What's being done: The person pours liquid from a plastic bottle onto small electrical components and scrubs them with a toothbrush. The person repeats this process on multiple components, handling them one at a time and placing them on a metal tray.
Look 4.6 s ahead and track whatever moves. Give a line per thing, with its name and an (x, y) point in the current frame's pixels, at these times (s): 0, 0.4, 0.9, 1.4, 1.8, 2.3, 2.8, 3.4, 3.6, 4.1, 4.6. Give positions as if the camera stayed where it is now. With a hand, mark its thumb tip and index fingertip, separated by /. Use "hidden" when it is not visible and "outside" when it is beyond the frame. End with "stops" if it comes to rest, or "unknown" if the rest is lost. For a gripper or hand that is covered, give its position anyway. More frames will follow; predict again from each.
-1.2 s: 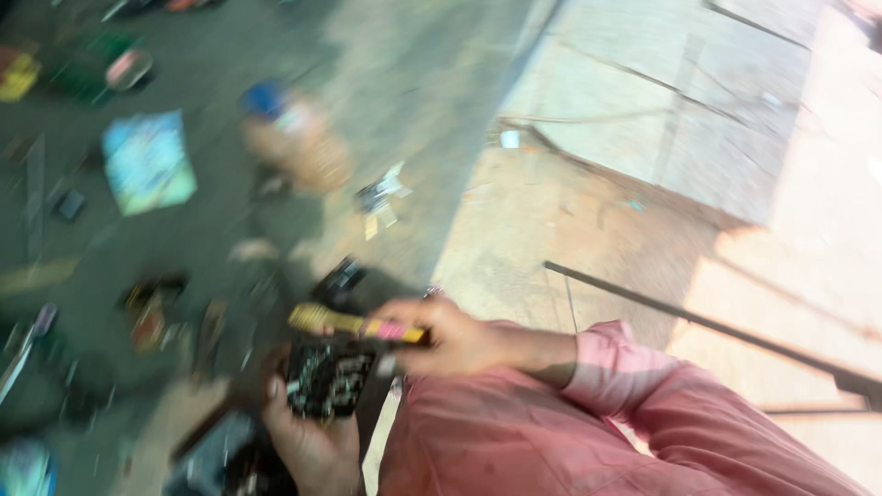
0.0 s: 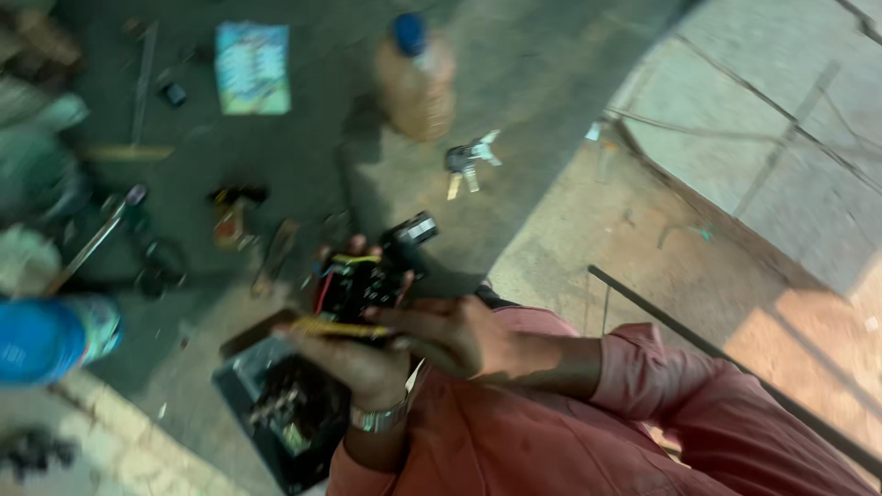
yellow toothbrush: (347, 331) (336, 315) (294, 387) (273, 396) (274, 409) (300, 358) (299, 378) (315, 342) (314, 392) (310, 428) (310, 388)
black relay block with coloured wires: (358, 289) (268, 397) (279, 437) (290, 443) (285, 441) (272, 455) (271, 450) (268, 456) (275, 438) (278, 442) (259, 454)
left hand: (271, 331)/(324, 247) (188, 437)/(214, 350) (221, 461)/(237, 396) (232, 462)/(239, 413) (229, 460)/(240, 407) (209, 480)/(219, 413) (202, 476)/(225, 399) (204, 481)/(218, 412) (211, 464)/(234, 397) (217, 466)/(225, 415) (192, 490)/(208, 417)
right hand: (403, 349)/(379, 312) (356, 291)/(333, 294) (305, 358)/(276, 369) (275, 376)/(255, 388) (285, 376)/(264, 386) (311, 338)/(290, 348) (306, 339)/(288, 354) (323, 309)/(301, 336) (337, 348)/(316, 376) (336, 378)/(309, 407) (335, 356)/(307, 391)

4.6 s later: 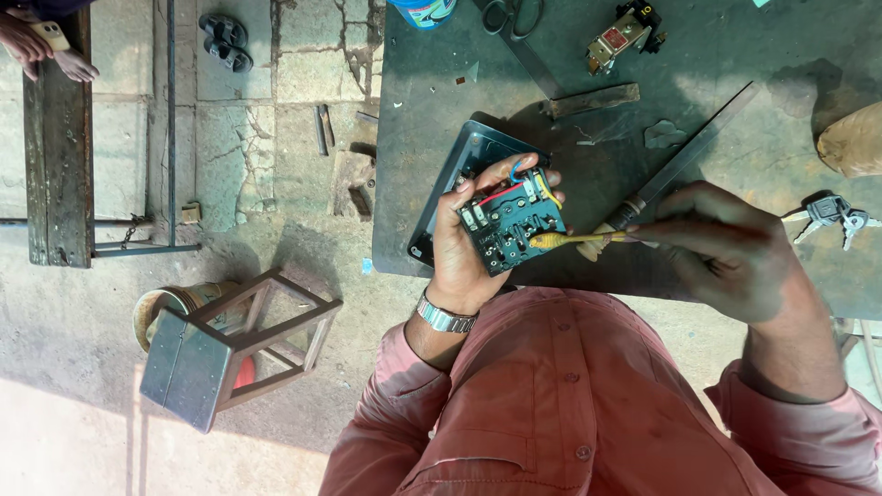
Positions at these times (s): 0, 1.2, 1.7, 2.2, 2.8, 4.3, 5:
yellow toothbrush: (601, 238) (567, 248) (574, 205) (561, 239) (761, 177) (737, 196) (642, 193)
black relay block with coloured wires: (514, 222) (498, 208) (505, 202) (504, 191) (541, 167) (596, 144) (596, 144)
small black plastic cover piece: (661, 226) (661, 226) (661, 226) (661, 226) (661, 226) (677, 195) (319, 229)
left hand: (463, 179)/(527, 158) (435, 175)/(507, 139) (436, 178)/(500, 135) (424, 179)/(480, 135) (492, 181)/(505, 113) (457, 164)/(560, 105) (322, 226)/(324, 200)
right hand: (644, 247)/(614, 239) (641, 243)/(626, 235) (612, 244)/(606, 229) (596, 267)/(587, 252) (779, 208)/(780, 201) (649, 245)/(713, 183) (605, 232)/(620, 202)

